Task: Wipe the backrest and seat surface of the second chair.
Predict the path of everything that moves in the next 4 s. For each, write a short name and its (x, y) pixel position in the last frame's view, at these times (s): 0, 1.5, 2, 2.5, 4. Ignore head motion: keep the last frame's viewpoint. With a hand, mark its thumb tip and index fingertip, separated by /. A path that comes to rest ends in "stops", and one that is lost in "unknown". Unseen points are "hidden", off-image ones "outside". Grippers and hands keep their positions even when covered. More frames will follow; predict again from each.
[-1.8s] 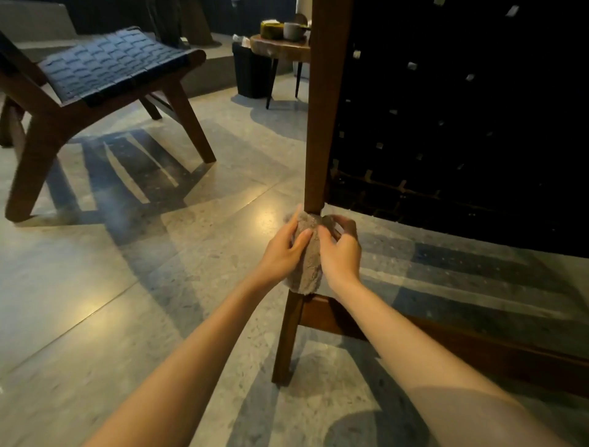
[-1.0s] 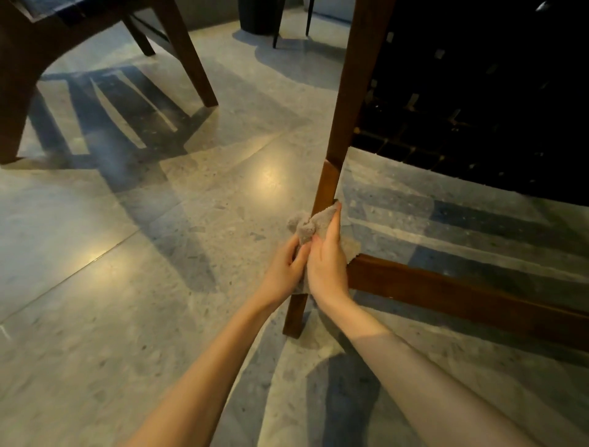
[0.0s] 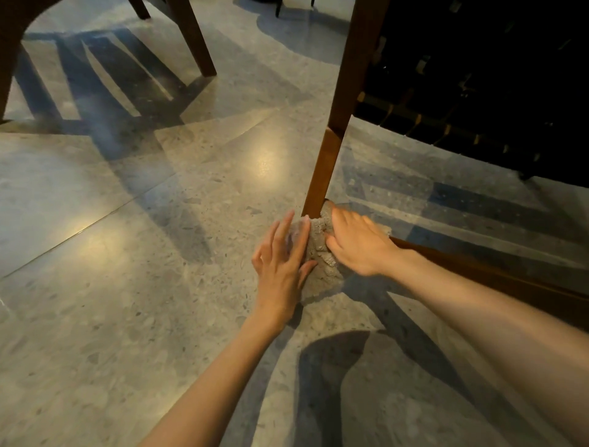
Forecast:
gray-beige cleaning cloth: (320, 240) outside outside hidden hidden
left hand: (316, 261)/(304, 220) outside outside unknown
right hand: (326, 231)/(329, 204) outside outside unknown

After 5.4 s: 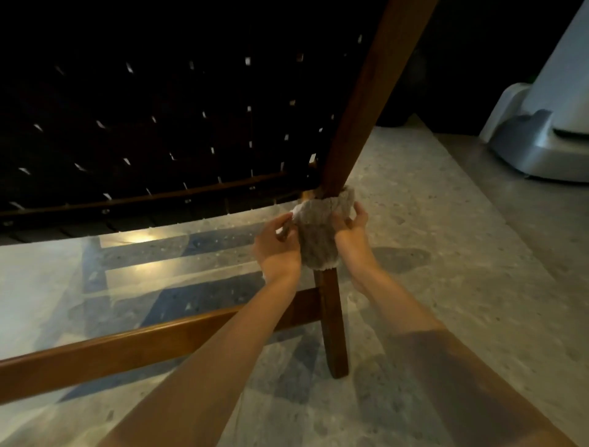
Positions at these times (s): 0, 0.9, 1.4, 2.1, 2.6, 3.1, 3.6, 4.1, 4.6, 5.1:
gray-beige cleaning cloth: (318, 229) (323, 236) (328, 273) (330, 267) (349, 329) (315, 313) (330, 346) (312, 347) (183, 331) (185, 330)
left hand: (290, 222)/(288, 214) (322, 244)/(305, 219) (325, 269)/(310, 243) (328, 264)/(311, 241) (340, 331)/(340, 317) (288, 318)/(287, 298) (312, 324)/(320, 305) (297, 344)/(300, 328) (120, 295)/(132, 291) (144, 330)/(148, 302)
right hand: (333, 209)/(350, 199) (332, 235)/(319, 232) (331, 265)/(326, 249) (337, 267)/(320, 273) (358, 317)/(350, 320) (313, 285)/(343, 262) (324, 347)/(345, 319) (293, 332)/(310, 304) (208, 328)/(217, 296) (227, 309)/(220, 280)

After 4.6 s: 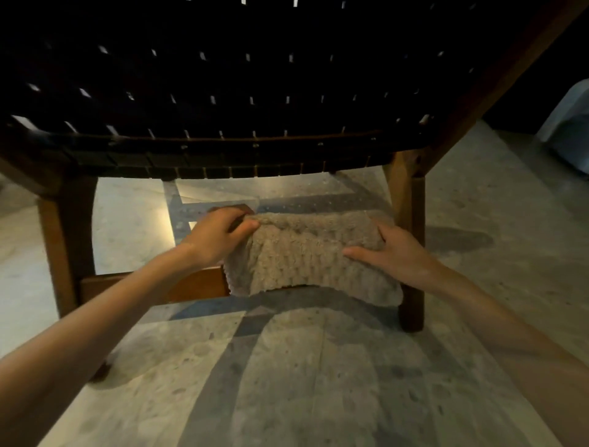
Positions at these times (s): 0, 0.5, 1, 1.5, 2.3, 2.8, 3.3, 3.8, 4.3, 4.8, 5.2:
gray-beige cleaning cloth: (311, 254) (289, 265) (294, 270) (292, 245) (284, 226) (280, 281) (282, 281) (286, 273) (287, 274) (353, 267) (333, 268)
left hand: (257, 219)/(260, 221) (252, 262)/(258, 238) (268, 296)/(266, 248) (233, 216)/(232, 217) (224, 236)/(239, 217) (239, 308)/(236, 294) (281, 286)/(272, 241) (274, 294)/(266, 252) (278, 297)/(267, 265) (353, 278)/(344, 251) (323, 287)/(320, 254)
right hand: (340, 250)/(346, 226) (327, 251)/(323, 225) (332, 277)/(323, 239) (346, 201)/(340, 194) (338, 219)/(326, 218) (337, 288)/(337, 288) (289, 286)/(286, 242) (298, 293)/(300, 246) (294, 287)/(294, 251) (352, 276)/(358, 244) (338, 281)/(342, 248)

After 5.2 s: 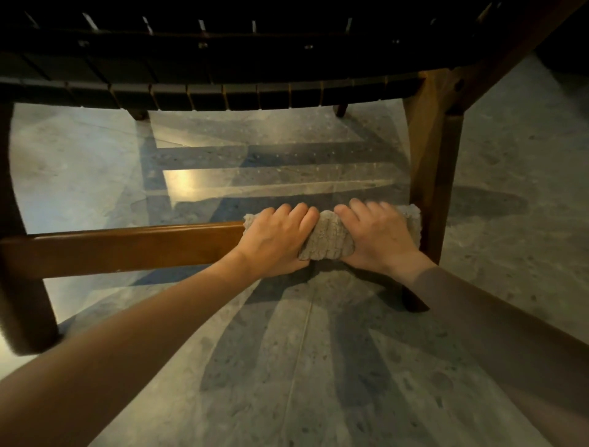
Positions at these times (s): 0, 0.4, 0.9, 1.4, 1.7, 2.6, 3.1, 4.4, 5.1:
gray-beige cleaning cloth: (327, 235) (207, 244) (93, 254) (150, 259) (122, 259) (342, 239) (249, 248) (195, 220) (57, 103)
left hand: (313, 258)/(311, 217) (202, 265)/(185, 227) (82, 283)/(58, 239) (123, 244)/(121, 232) (78, 226)/(74, 238) (335, 208)/(314, 228) (229, 220)/(217, 228) (175, 213)/(198, 185) outside
right hand: (332, 251)/(340, 210) (231, 266)/(224, 221) (105, 278)/(87, 222) (143, 242)/(184, 226) (98, 236)/(148, 235) (353, 200)/(362, 217) (254, 211)/(273, 226) (188, 186)/(201, 182) (24, 145)/outside

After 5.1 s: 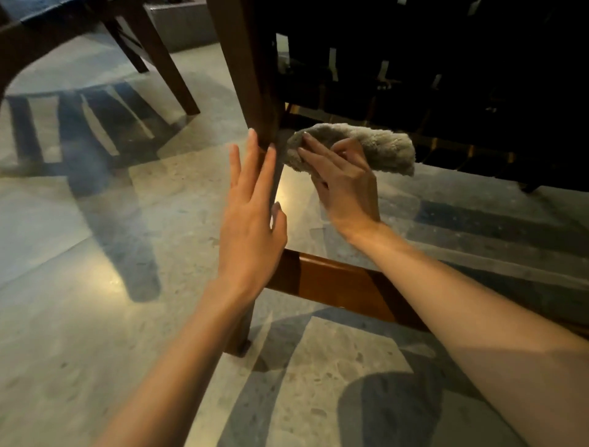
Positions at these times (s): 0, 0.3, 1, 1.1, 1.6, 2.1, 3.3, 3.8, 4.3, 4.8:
gray-beige cleaning cloth: (361, 145) (361, 144) (424, 151) (443, 158) outside outside (515, 304) (113, 249) hidden hidden
left hand: (273, 200)/(269, 142) (265, 210)/(274, 157) (380, 235)/(376, 184) (413, 240)/(400, 195) (554, 291)/(525, 260) outside (499, 231)/(436, 153) (75, 163)/(48, 128) unknown
right hand: (313, 173)/(308, 142) (301, 151)/(297, 126) (413, 165)/(393, 146) (443, 172)/(420, 159) outside outside (509, 255)/(523, 203) (102, 194)/(104, 159) unknown

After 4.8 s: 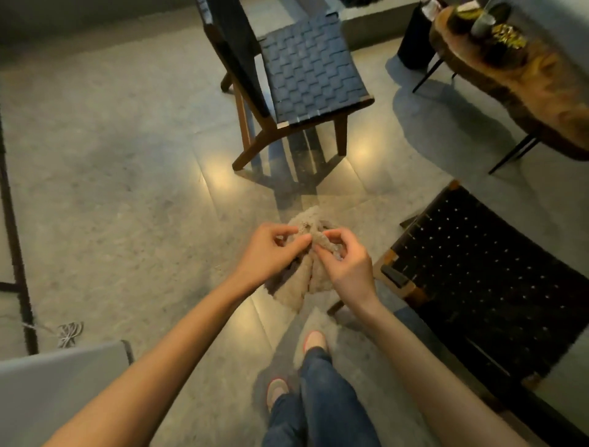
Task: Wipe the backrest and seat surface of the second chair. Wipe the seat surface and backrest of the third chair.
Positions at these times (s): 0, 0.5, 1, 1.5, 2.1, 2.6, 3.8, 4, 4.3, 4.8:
gray-beige cleaning cloth: (302, 260) (356, 134) (381, 106) (387, 115) (443, 157) (451, 200) (444, 221) (445, 222) stops
left hand: (312, 232)/(315, 239) (351, 121)/(346, 126) (363, 83)/(359, 85) (405, 89)/(410, 94) (464, 132)/(462, 138) (481, 188)/(481, 186) (462, 207)/(465, 210) (444, 206)/(448, 208) (456, 208)/(459, 212) (455, 208)/(468, 211)
right hand: (314, 243)/(317, 238) (378, 142)/(377, 134) (401, 115)/(405, 113) (393, 143)/(397, 147) (429, 184)/(434, 182) (449, 227)/(453, 231) (440, 239)/(443, 239) (421, 235)/(425, 234) (433, 250)/(437, 262) (448, 245)/(458, 254)

